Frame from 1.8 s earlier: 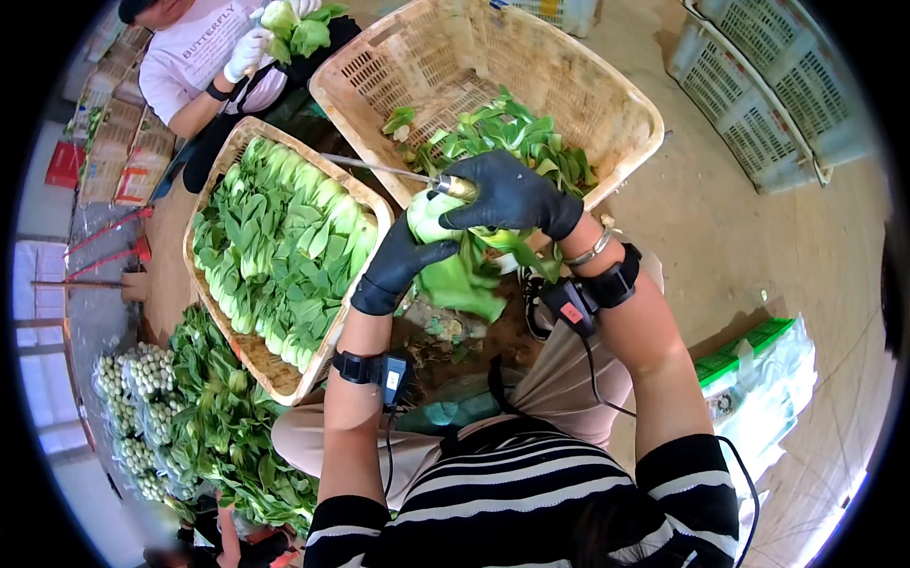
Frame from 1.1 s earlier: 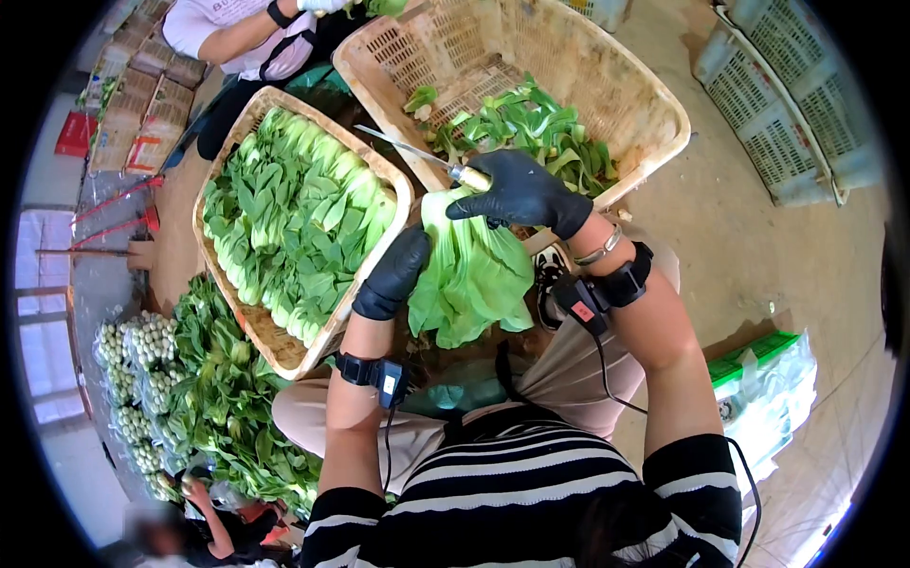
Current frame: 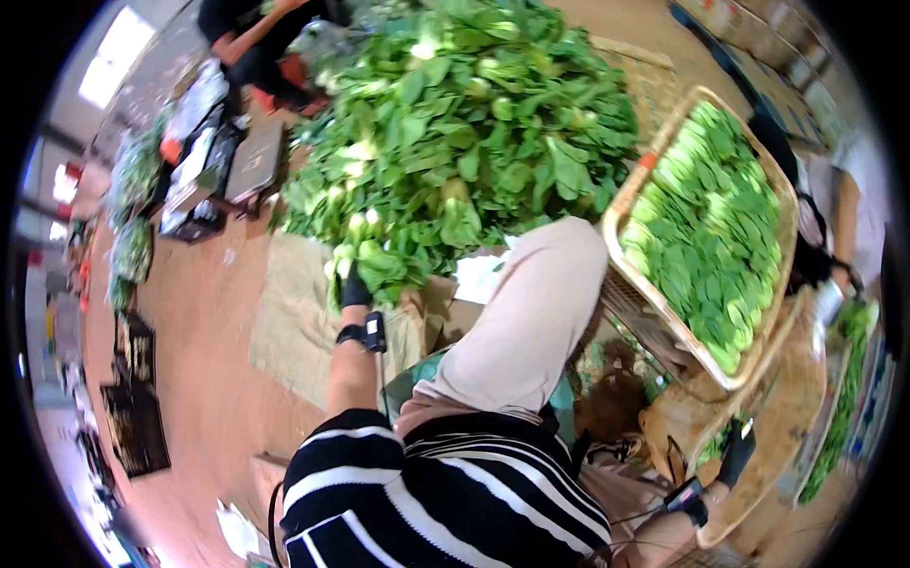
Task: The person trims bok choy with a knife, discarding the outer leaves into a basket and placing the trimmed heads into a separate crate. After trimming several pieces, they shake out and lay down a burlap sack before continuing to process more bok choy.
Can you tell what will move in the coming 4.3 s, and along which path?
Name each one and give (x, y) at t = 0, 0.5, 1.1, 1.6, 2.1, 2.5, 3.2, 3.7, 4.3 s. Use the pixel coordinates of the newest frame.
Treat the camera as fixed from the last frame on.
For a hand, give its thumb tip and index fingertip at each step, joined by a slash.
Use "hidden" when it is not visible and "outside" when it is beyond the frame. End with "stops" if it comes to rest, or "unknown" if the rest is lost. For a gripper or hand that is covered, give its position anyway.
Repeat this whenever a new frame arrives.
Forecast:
knife with a pale handle: (755, 410) (771, 374) (775, 397) (786, 392) (762, 347) (768, 326) (783, 357) (789, 430) (762, 432)
bok choy head: hidden (660, 251) (716, 220) (704, 314) (696, 323) (696, 321) (737, 379) (755, 434) (755, 415)
left hand: (338, 260)/(347, 256) (625, 134)/(633, 119) (695, 207)/(693, 183) (715, 297)/(701, 271) (707, 285)/(709, 283) (701, 292)/(703, 286) (712, 390)/(734, 381) (754, 444)/(768, 424) (745, 435)/(754, 423)
right hand: (738, 403)/(734, 406) (748, 383)/(746, 387) (763, 387)/(764, 387) (768, 408)/(768, 410) (742, 368)/(750, 358) (742, 340)/(741, 337) (766, 367)/(759, 345) (760, 443)/(776, 424) (748, 456)/(753, 457)

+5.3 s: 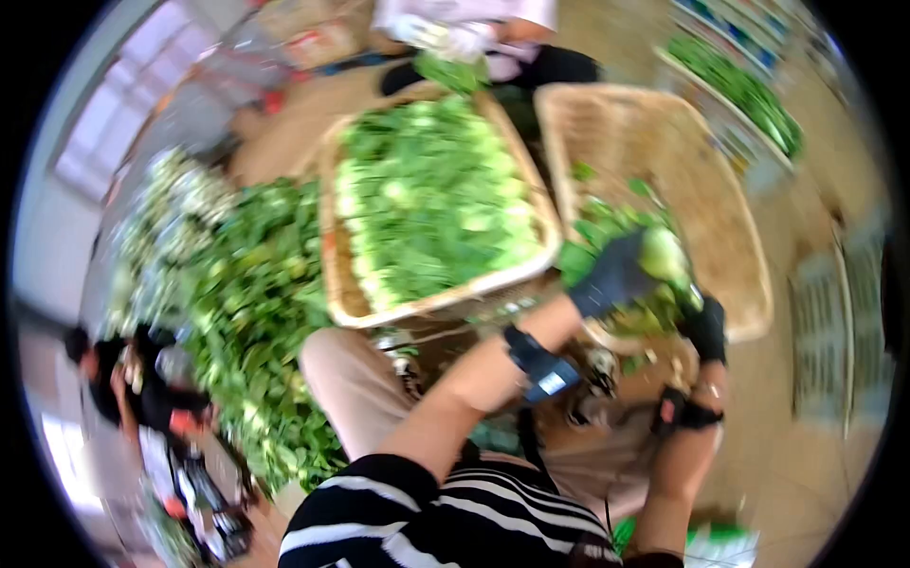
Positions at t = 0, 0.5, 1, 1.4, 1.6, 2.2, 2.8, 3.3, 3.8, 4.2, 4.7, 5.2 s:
knife with a pale handle: (679, 241) (706, 233) (693, 237) (697, 240) (688, 235) (659, 224) (602, 222) (540, 245) (518, 288) (638, 220) (447, 288) (612, 192)
bok choy head: (640, 256) (638, 276) (645, 291) (646, 317) (652, 332) (614, 303) (505, 285) (506, 283) (482, 287) (398, 291) (385, 310) (232, 421)
left hand: (660, 267)/(664, 240) (656, 261)/(658, 244) (664, 255)/(659, 245) (654, 253)/(653, 249) (652, 243)/(654, 248) (616, 261)/(634, 269) (474, 255)/(508, 242) (489, 255)/(510, 248) (453, 257)/(482, 240) (368, 266)/(378, 244) (358, 312)/(381, 274) (216, 426)/(219, 409)
right hand: (680, 293)/(682, 299) (686, 265)/(694, 255) (668, 275)/(672, 274) (678, 277)/(672, 282) (678, 279)/(663, 275) (643, 261)/(645, 268) (582, 275)/(578, 264) (550, 293)/(557, 274) (524, 309)/(531, 294) (643, 251)/(653, 236) (442, 339)/(447, 306) (607, 227)/(615, 222)

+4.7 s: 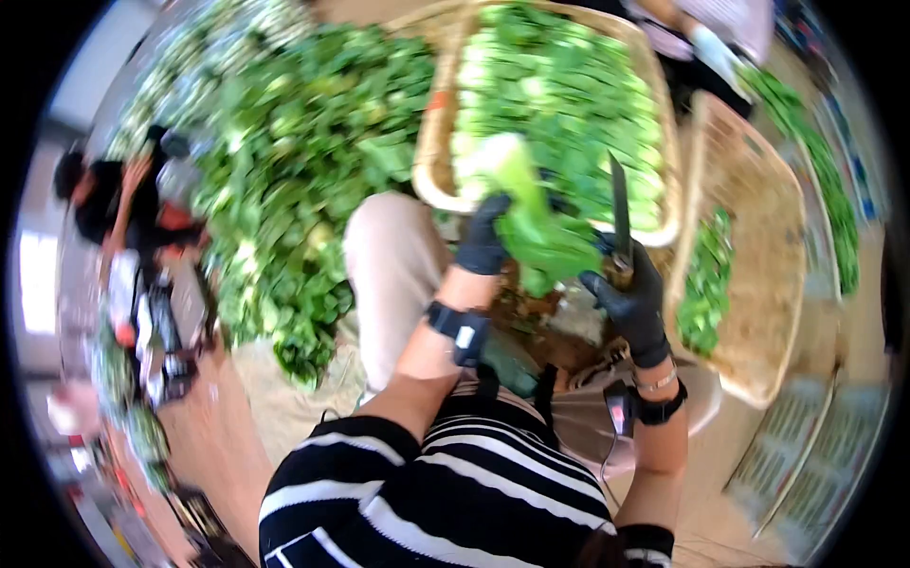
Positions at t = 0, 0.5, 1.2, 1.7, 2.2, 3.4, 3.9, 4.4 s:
knife with a pale handle: (621, 224) (736, 221) (716, 223) (730, 226) (708, 237) (713, 249) (713, 275) (753, 289)
bok choy head: (529, 207) (237, 263) hidden hidden hidden hidden hidden hidden
large bok choy head: hidden hidden (438, 98) (496, 75) (496, 80) (678, 268) (727, 292) (723, 307)
left hand: (505, 194)/(534, 166) (215, 265)/(224, 244) (327, 118)/(341, 100) (481, 70)/(488, 61) (478, 89)/(486, 60) (676, 277)/(684, 221) (714, 300)/(732, 253) (723, 313)/(730, 264)
right hand: (590, 271)/(607, 240) (717, 245)/(722, 244) (701, 234)/(707, 238) (717, 250)/(724, 248) (702, 245)/(714, 241) (709, 291)/(728, 280) (726, 311)/(734, 305) (739, 308)/(748, 301)

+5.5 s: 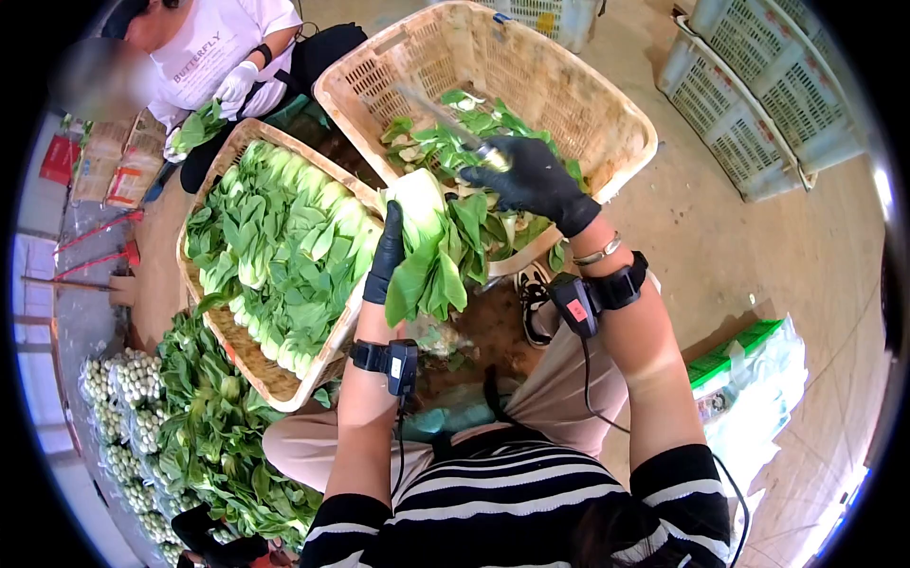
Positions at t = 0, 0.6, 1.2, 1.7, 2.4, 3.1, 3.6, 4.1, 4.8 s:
knife with a pale handle: (458, 129) (436, 178) (474, 112) (435, 156) (488, 98) (411, 182) (420, 148) (389, 173) (384, 181)
large bok choy head: (425, 239) (438, 275) (459, 202) (467, 230) (422, 227) (456, 258) (402, 230) (424, 234) (378, 251)
left hand: (391, 197)/(426, 183) (417, 252)/(438, 214) (435, 180)/(457, 163) (462, 210)/(455, 167) (374, 203)/(397, 168) (414, 237)/(434, 223) (372, 238)/(398, 216) (356, 244)/(395, 219) (383, 239)/(355, 225)
right hand: (465, 173)/(475, 151) (485, 221)/(471, 195) (471, 162)/(481, 162) (463, 202)/(458, 164) (492, 146)/(503, 111) (431, 223)/(473, 211) (433, 184)/(442, 186) (414, 222)/(412, 186) (395, 226)/(403, 196)

